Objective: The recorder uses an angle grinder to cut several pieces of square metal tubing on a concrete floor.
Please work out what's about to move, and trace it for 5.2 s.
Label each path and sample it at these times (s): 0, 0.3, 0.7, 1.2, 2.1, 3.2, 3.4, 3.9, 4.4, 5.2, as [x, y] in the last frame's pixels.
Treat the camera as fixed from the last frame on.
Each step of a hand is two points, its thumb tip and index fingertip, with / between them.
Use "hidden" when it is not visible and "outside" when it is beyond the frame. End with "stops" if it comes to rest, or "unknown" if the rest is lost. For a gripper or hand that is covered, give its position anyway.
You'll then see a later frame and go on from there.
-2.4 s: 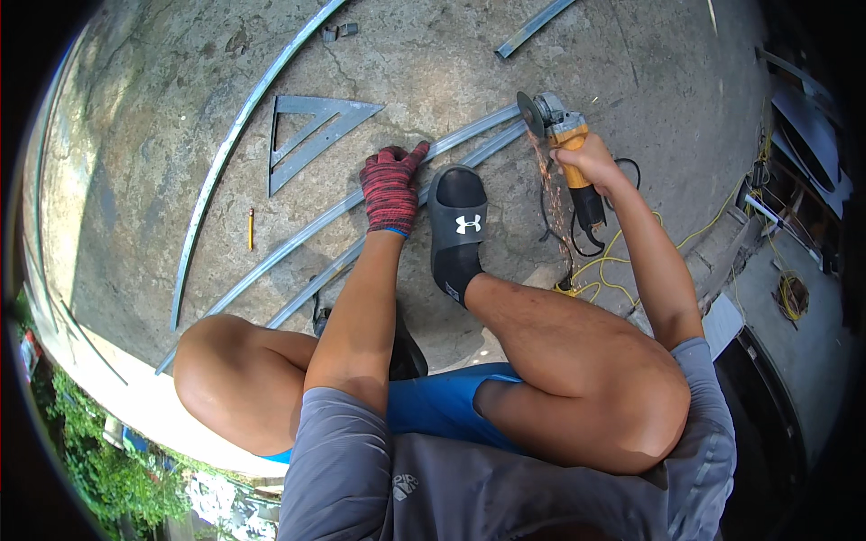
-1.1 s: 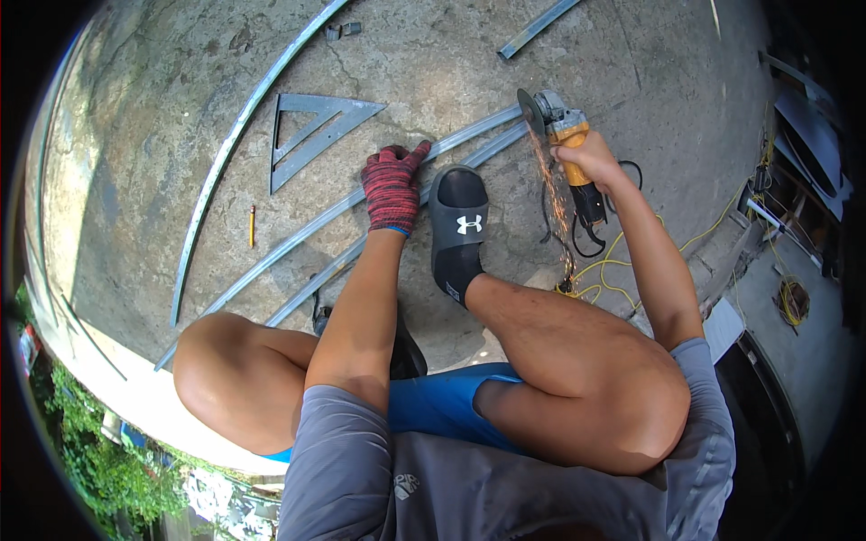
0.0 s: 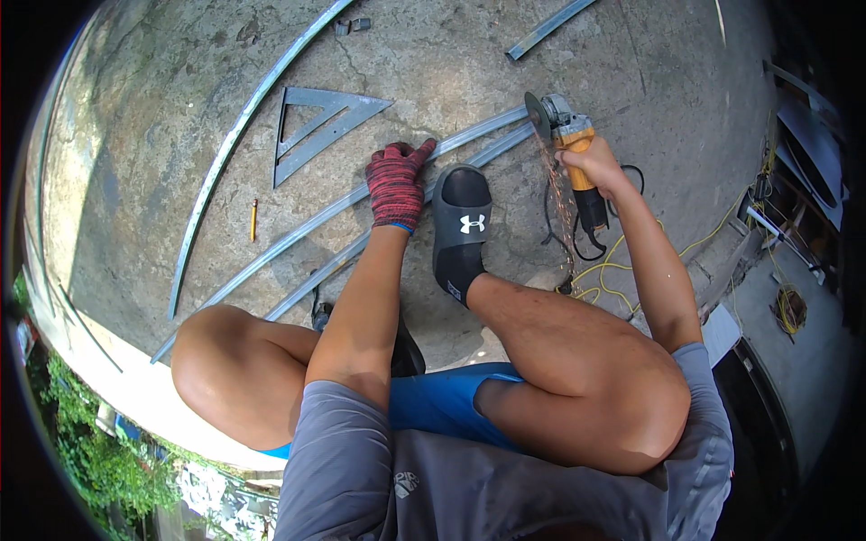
orange angle grinder: [576, 149] [576, 147] [576, 148] [576, 145] [577, 148] [585, 147] [592, 148] [593, 158] [591, 163] [596, 197]
long square metal tube: [353, 196] [354, 196] [355, 198] [355, 196] [356, 196] [356, 193] [356, 189] [357, 172] stops
small metal offcut: hidden hidden hidden hidden hidden [532, 110] [529, 105] [514, 96] stops
left hand: [408, 175]/[429, 144] [409, 176]/[429, 144] [409, 174]/[429, 143] [410, 175]/[430, 144] [411, 170]/[429, 145] [412, 169]/[426, 144] [409, 167]/[423, 141] [396, 159]/[403, 135] [517, 202]/[505, 161] [560, 263]/[544, 230]
right hand: [558, 158]/[560, 153] [558, 157]/[561, 152] [558, 157]/[561, 151] [558, 154]/[560, 148] [559, 158]/[563, 153] [568, 152]/[569, 147] [575, 150]/[576, 145] [577, 154]/[578, 147] [589, 152]/[580, 146] [598, 192]/[583, 182]

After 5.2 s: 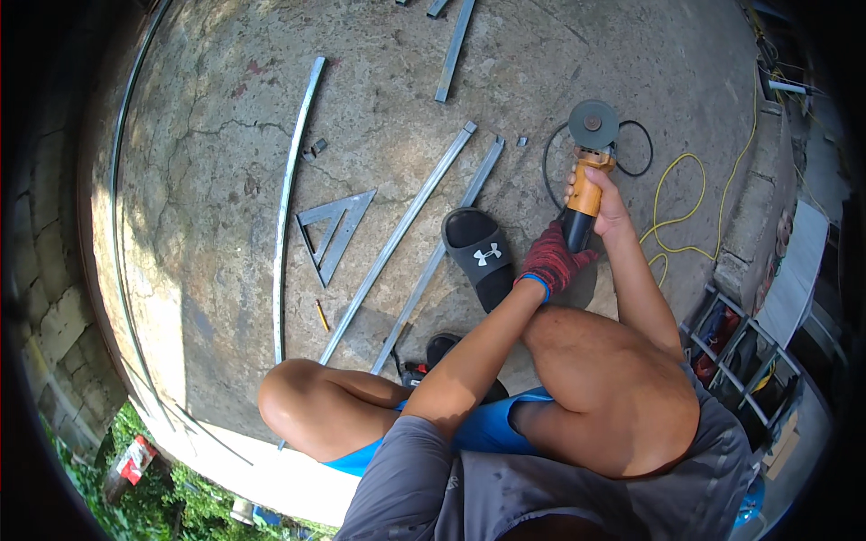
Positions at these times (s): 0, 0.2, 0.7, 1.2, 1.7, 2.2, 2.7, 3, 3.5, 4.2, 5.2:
orange angle grinder: [590, 173] [588, 175] [589, 187] [591, 188] [590, 185] [591, 187] [591, 188] [588, 188] stops
long square metal tube: [383, 253] [383, 253] [383, 253] [383, 253] [383, 253] [383, 253] [383, 253] [383, 253] [395, 229] [406, 220] [447, 141]
small metal offcut: [522, 141] [522, 141] [523, 142] [414, 146] [307, 163] hidden hidden hidden hidden hidden hidden
left hand: [587, 252]/[562, 229] [589, 254]/[560, 224] [519, 147]/[510, 129] [445, 129]/[436, 127] [313, 169]/[304, 169] [323, 128]/[323, 105] [291, 133]/[288, 129] [342, 118]/[338, 103] [454, 137]/[465, 112] [466, 132]/[448, 98] [463, 147]/[455, 118]
right hand: [587, 168]/[573, 165] [579, 183]/[570, 181] [580, 199]/[570, 197] [582, 203]/[573, 196] [581, 202]/[572, 195] [581, 202]/[573, 196] [582, 205]/[574, 201] [580, 207]/[573, 201] [573, 207]/[568, 206] stops

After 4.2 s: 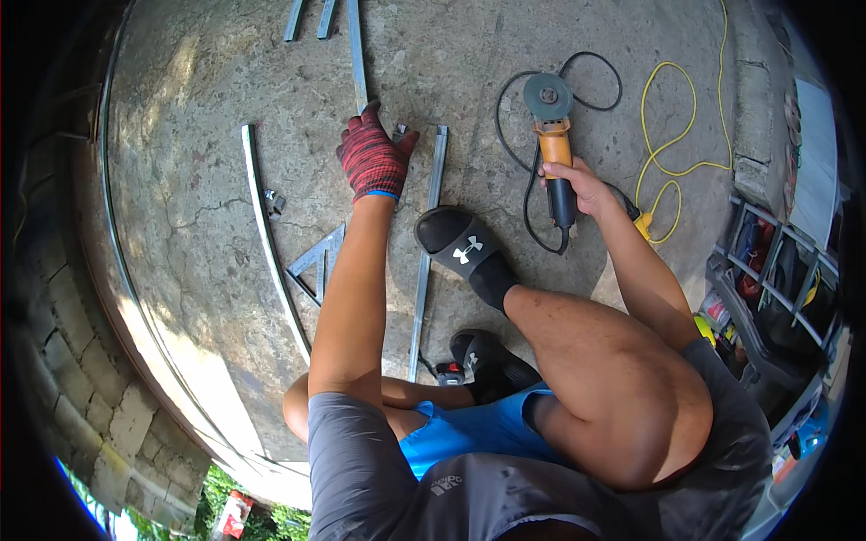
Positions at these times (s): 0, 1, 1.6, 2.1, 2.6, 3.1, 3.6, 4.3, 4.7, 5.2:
orange angle grinder: [553, 143] [553, 143] [555, 144] [555, 145] [555, 143] [556, 142] [540, 102] [554, 97] [564, 94] [520, 85]
long square metal tube: [387, 237] [398, 144] [399, 142] [400, 141] [385, 269] [385, 269] [385, 269] [385, 269] [385, 269] [364, 276]
small metal offcut: [401, 130] [401, 130] [403, 129] [379, 144] hidden hidden hidden hidden hidden hidden
left hand: [405, 134]/[373, 109] [409, 149]/[389, 124] [413, 137]/[390, 121] [389, 141]/[363, 134] [395, 154]/[383, 138] [310, 184]/[271, 184] [570, 208]/[538, 167] [567, 216]/[546, 163] [491, 188]/[463, 162] [392, 195]/[373, 184]
right hand: [545, 166]/[543, 167] [545, 167]/[543, 167] [546, 166]/[542, 162] [546, 166]/[543, 162] [547, 166]/[543, 160] [547, 165]/[544, 159] [532, 126]/[521, 117] [540, 105]/[532, 94] [545, 104]/[546, 96] [516, 109]/[517, 91]

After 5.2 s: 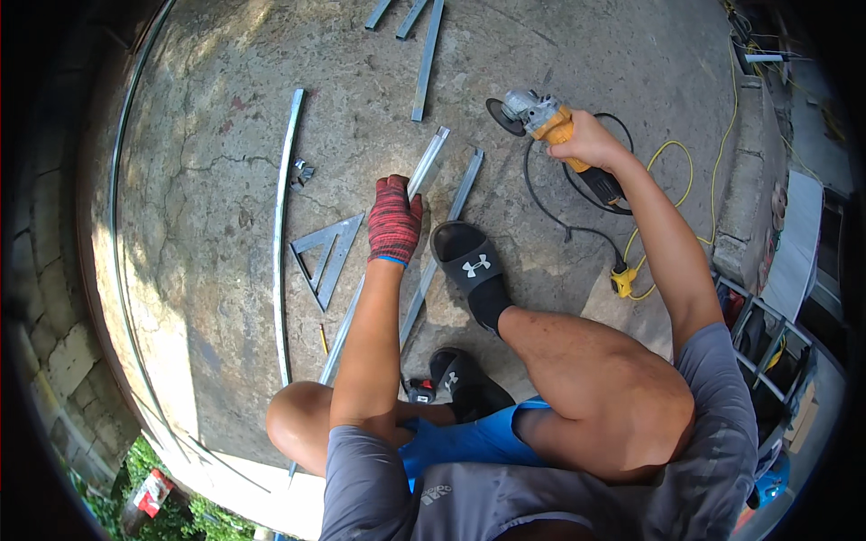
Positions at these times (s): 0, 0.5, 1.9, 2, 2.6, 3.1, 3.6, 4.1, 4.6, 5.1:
orange angle grinder: [558, 133] [509, 121] [510, 120] [514, 118] [519, 117] [505, 126] [516, 126] [523, 126] [565, 137] [579, 142]
long square metal tube: [368, 270] [365, 268] [362, 262] [363, 262] [363, 260] [362, 260] [362, 261] [355, 255] [329, 239] [327, 243]
left hand: [418, 200]/[403, 185] [414, 199]/[401, 188] [408, 198]/[394, 189] [408, 198]/[393, 189] [409, 199]/[394, 191] [409, 200]/[395, 191] [407, 200]/[393, 193] [395, 194]/[382, 185] [354, 206]/[330, 186] [436, 264]/[426, 241]
right hand: [550, 151]/[552, 137] [517, 144]/[517, 124] [519, 146]/[517, 118] [524, 142]/[520, 115] [523, 143]/[525, 117] [516, 150]/[511, 127] [523, 151]/[521, 129] [530, 151]/[529, 130] [563, 157]/[562, 136] [575, 163]/[577, 143]

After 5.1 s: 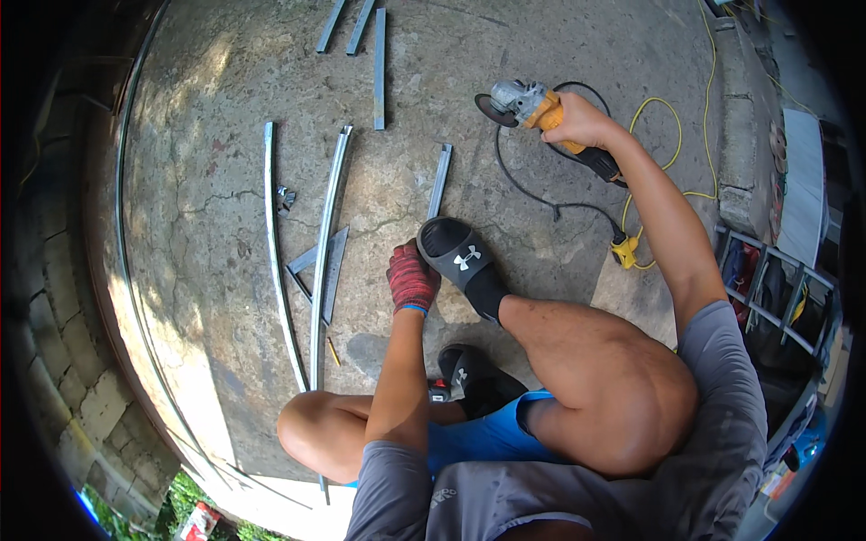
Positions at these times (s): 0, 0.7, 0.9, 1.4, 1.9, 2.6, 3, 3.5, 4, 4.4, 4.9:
orange angle grinder: [547, 116] [483, 111] [478, 111] [496, 110] [493, 112] [483, 110] [481, 116] [524, 112] [525, 125] [535, 129] [534, 151]
long square metal tube: [421, 270] [398, 275] [394, 277] [397, 276] [396, 277] [394, 276] [396, 277] [387, 287] [382, 300] stops
left hand: [430, 263]/[417, 243] [412, 247]/[400, 240] [411, 247]/[399, 241] [412, 247]/[401, 241] [412, 248]/[401, 242] [409, 246]/[395, 239] [411, 245]/[398, 240] [407, 241]/[391, 225] [535, 196]/[512, 187] [550, 204]/[518, 190] [526, 227]/[497, 195]
right hand: [546, 139]/[545, 118] [496, 133]/[492, 113] [495, 133]/[487, 112] [510, 134]/[502, 113] [509, 135]/[499, 114] [499, 134]/[491, 107] [498, 139]/[491, 112] [514, 126]/[517, 116] [519, 123]/[512, 120] [529, 126]/[517, 124] [531, 164]/[522, 159]

